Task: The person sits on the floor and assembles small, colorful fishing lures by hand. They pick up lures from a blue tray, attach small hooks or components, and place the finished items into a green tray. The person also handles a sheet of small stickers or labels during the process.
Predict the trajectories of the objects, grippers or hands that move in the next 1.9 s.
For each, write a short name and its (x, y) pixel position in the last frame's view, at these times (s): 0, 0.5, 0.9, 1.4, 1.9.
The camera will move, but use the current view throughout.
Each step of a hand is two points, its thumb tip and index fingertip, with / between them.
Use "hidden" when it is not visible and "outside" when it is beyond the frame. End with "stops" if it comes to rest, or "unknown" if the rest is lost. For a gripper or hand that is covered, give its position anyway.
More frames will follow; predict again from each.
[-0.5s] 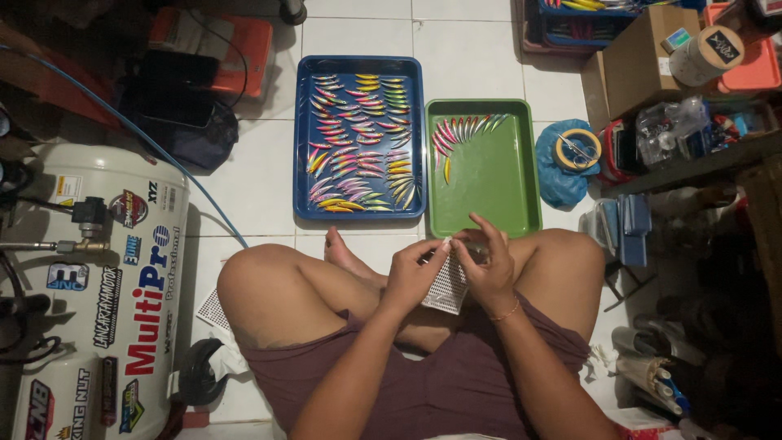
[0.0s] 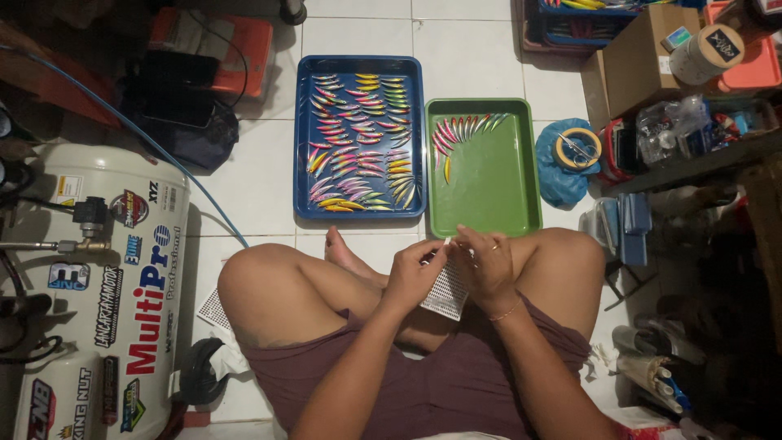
right hand: (453, 245)/(458, 226) (454, 248)/(473, 217) stops

